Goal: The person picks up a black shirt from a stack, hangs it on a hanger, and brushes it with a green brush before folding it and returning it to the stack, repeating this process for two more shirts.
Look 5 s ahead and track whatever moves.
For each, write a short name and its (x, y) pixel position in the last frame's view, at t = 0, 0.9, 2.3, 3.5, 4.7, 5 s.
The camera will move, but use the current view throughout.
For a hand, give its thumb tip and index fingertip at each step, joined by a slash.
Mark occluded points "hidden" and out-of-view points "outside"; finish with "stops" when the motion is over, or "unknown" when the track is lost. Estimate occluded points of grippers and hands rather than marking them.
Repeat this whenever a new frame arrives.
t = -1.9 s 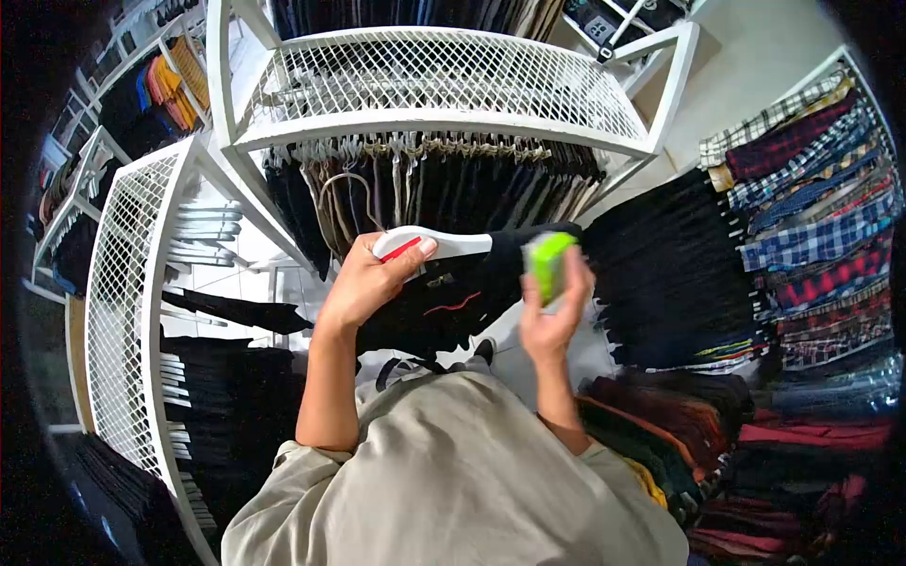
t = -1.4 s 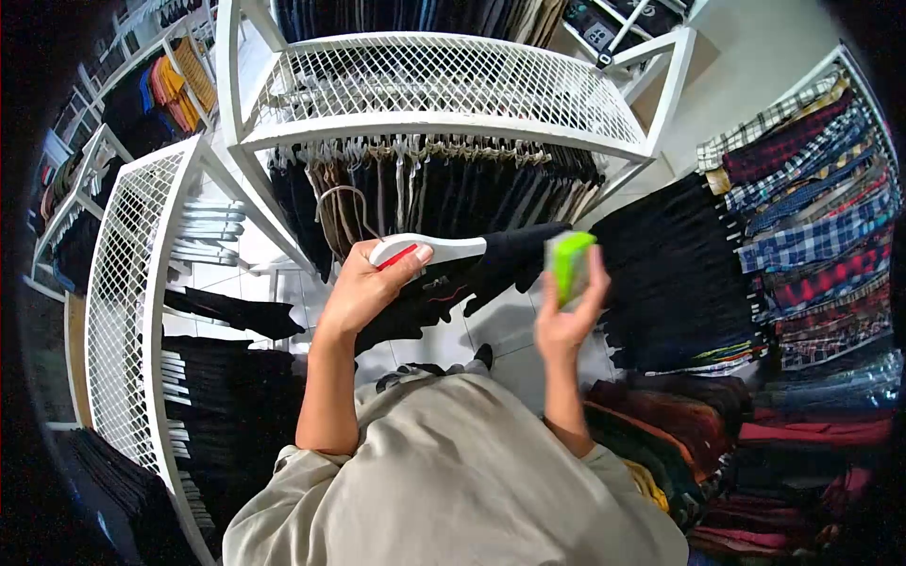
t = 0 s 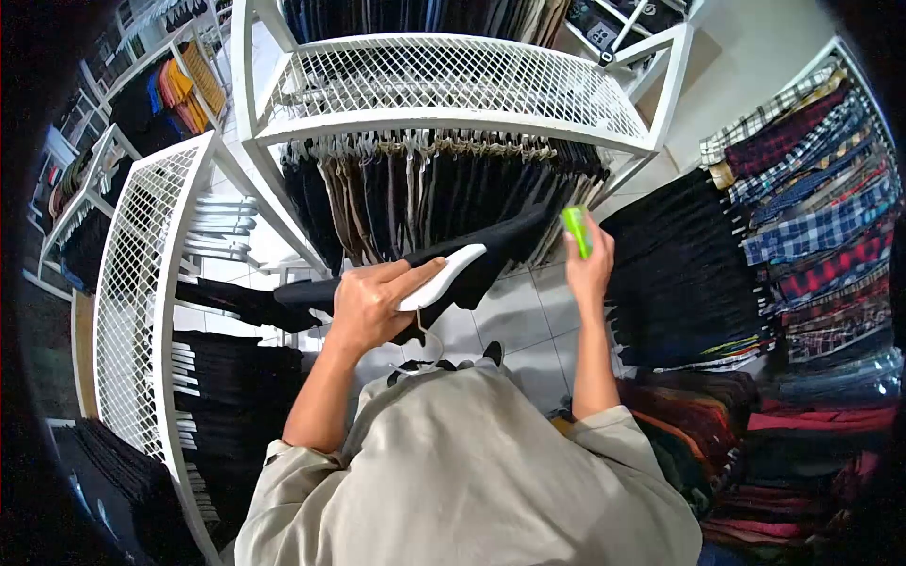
black T-shirt with red logo: (464, 269) (414, 252) (431, 260) (523, 322) (464, 285) (481, 287)
white hanger with red label: (436, 280) (452, 292) (457, 293) (564, 210) (444, 232) (442, 249)
green brush: (576, 231) (516, 239) (538, 258) (588, 285) (593, 254) (596, 257)
left hand: (414, 299)/(442, 257) (422, 298)/(463, 273) (430, 297)/(465, 275) (576, 231)/(571, 207) (459, 238)/(452, 262) (463, 266)/(458, 264)
right hand: (570, 235)/(588, 214) (512, 260)/(521, 220) (529, 273)/(546, 237) (584, 292)/(597, 266) (570, 261)/(616, 240) (586, 256)/(618, 240)

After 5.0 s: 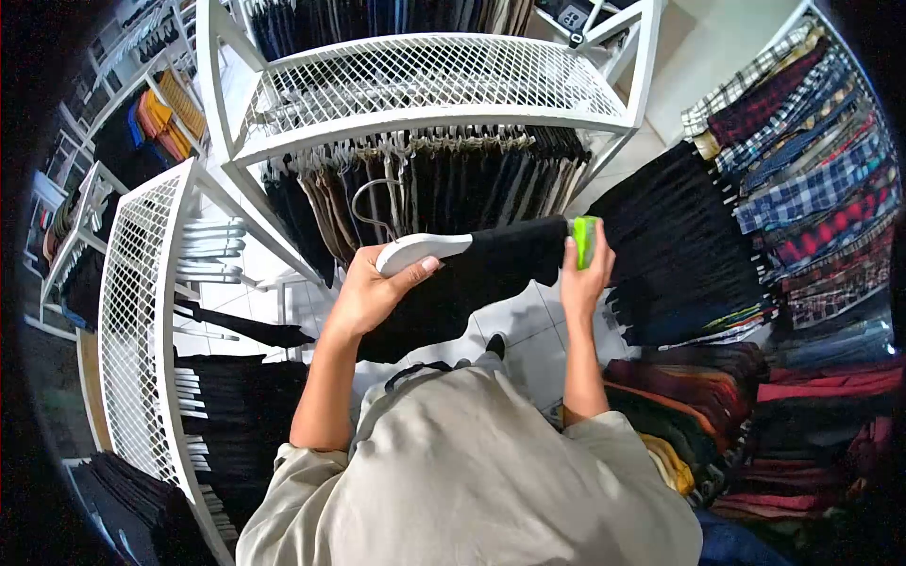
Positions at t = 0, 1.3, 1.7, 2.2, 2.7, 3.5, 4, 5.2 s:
black T-shirt with red logo: (460, 283) (451, 291) (431, 262) (405, 267) (394, 265) (404, 262) (420, 255) (538, 214)
white hanger with red label: (418, 249) (428, 288) (426, 296) (423, 302) (422, 307) (433, 303) (444, 293) (537, 177)
green brush: (580, 241) (524, 254) (578, 230) (580, 223) (582, 215) (505, 249) (508, 254) (590, 98)
left hand: (439, 264)/(436, 262) (416, 305)/(443, 260) (405, 312)/(437, 264) (404, 308)/(434, 273) (401, 306)/(437, 278) (408, 301)/(446, 275) (421, 292)/(461, 265) (555, 194)/(538, 183)
right hand: (570, 241)/(601, 221) (513, 273)/(538, 224) (567, 231)/(589, 202) (571, 224)/(589, 204) (572, 219)/(589, 198) (498, 266)/(509, 220) (499, 275)/(509, 227) (593, 126)/(590, 122)

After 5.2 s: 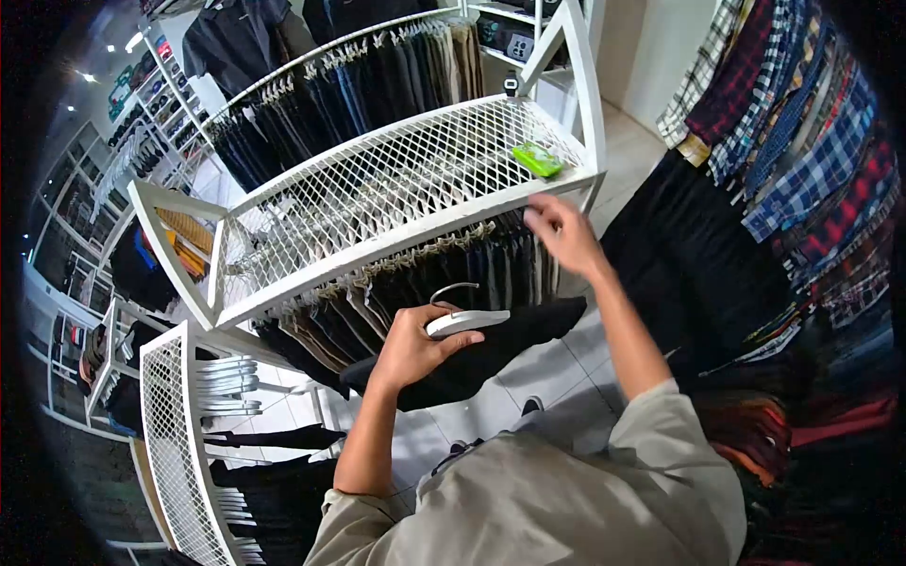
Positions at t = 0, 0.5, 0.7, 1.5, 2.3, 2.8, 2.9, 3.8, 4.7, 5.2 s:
black T-shirt with red logo: (467, 365) (505, 402) (500, 431) (414, 451) (305, 241) (359, 191) (361, 197) (353, 204) (355, 209) (351, 198)
white hanger with red label: (460, 321) (520, 328) (532, 333) (400, 365) (260, 72) (332, 101) (335, 109) (342, 134) hidden hidden
left hand: (481, 339)/(465, 324) (523, 357)/(498, 307) (539, 382)/(515, 329) (360, 419)/(352, 386) (200, 160)/(187, 172) (295, 133)/(281, 147) (299, 140)/(287, 152) (290, 141)/(290, 152) (282, 142)/(282, 154) (280, 150)/(271, 150)
right hand: (528, 217)/(529, 206) (552, 410)/(564, 389) (534, 417)/(546, 400) (510, 371)/(521, 348) (369, 69)/(407, 54) (370, 104)/(388, 102) (358, 111)/(373, 112) (319, 116)/(317, 120) (341, 153)/(336, 158) (374, 117)/(379, 111)

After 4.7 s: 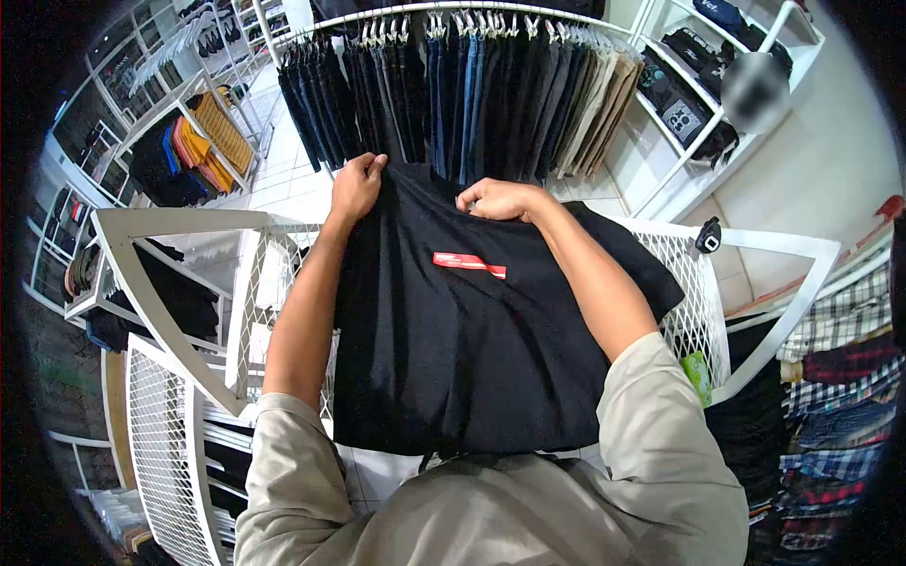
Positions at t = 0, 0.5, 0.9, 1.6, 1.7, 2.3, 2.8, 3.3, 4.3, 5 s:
black T-shirt with red logo: (467, 318) (475, 322) (484, 317) (480, 329) (473, 336) (473, 342) (476, 387) (477, 401) (475, 334) (490, 316)
left hand: (384, 155)/(376, 168) (382, 193)/(365, 181) (472, 406)/(445, 382) (441, 433)/(420, 420) (423, 449)/(405, 444) (457, 472)/(439, 472) (456, 548)/(448, 534) (364, 505)/(363, 487) (415, 447)/(421, 438) (408, 449)/(419, 435)
right hand: (471, 219)/(460, 219) (549, 205)/(553, 188) (608, 263)/(618, 254) (634, 284)/(643, 270) (625, 345)/(631, 330) (511, 513)/(517, 502) (523, 534)/(527, 529) (547, 548)/(574, 536) (495, 462)/(514, 453) (436, 446)/(465, 419)

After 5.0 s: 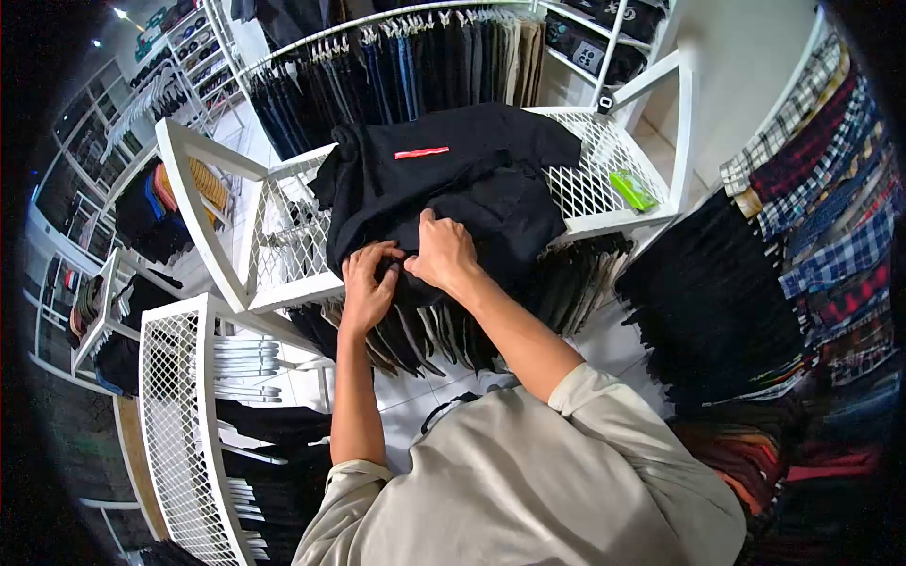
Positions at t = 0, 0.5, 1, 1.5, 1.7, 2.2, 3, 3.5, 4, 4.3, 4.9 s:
black T-shirt with red logo: (446, 191) (442, 197) (446, 190) (440, 198) (440, 198) (440, 198) (440, 198) (440, 198) (440, 198) (440, 198) (443, 216)
white hanger with red label: hidden (497, 258) (505, 242) (451, 301) (420, 378) (315, 464) (273, 465) (248, 459) hidden hidden hidden
left hand: (393, 271)/(400, 255) (403, 266)/(391, 238) (405, 268)/(389, 241) (471, 321)/(469, 320) (420, 402)/(414, 396) (319, 472)/(292, 467) (295, 476)/(293, 468) (260, 473)/(262, 462) (295, 461)/(297, 448) (305, 357)/(309, 340) (370, 123)/(364, 128)
right hand: (414, 258)/(432, 227) (519, 302)/(529, 267) (572, 301)/(578, 293) (538, 362)/(530, 349) (513, 345)/(502, 319) (401, 431)/(386, 426) (305, 467)/(300, 461) (261, 464)/(261, 455) (331, 448)/(320, 429) (368, 326)/(354, 301) (480, 112)/(480, 108)

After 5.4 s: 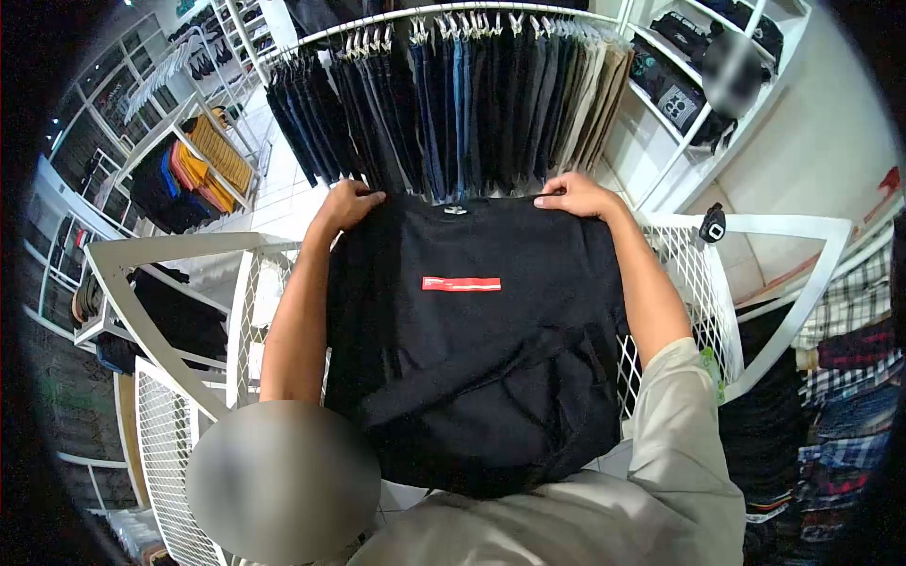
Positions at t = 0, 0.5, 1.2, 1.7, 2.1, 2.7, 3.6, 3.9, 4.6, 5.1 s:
black T-shirt with red logo: (474, 340) (474, 345) outside outside (639, 558) outside outside outside (377, 527) (425, 549)
left hand: (381, 197)/(367, 201) (272, 222)/(271, 221) outside outside (517, 541)/(509, 522) outside outside outside unknown
right hand: (535, 203)/(543, 205) (620, 205)/(618, 204) outside outside unknown

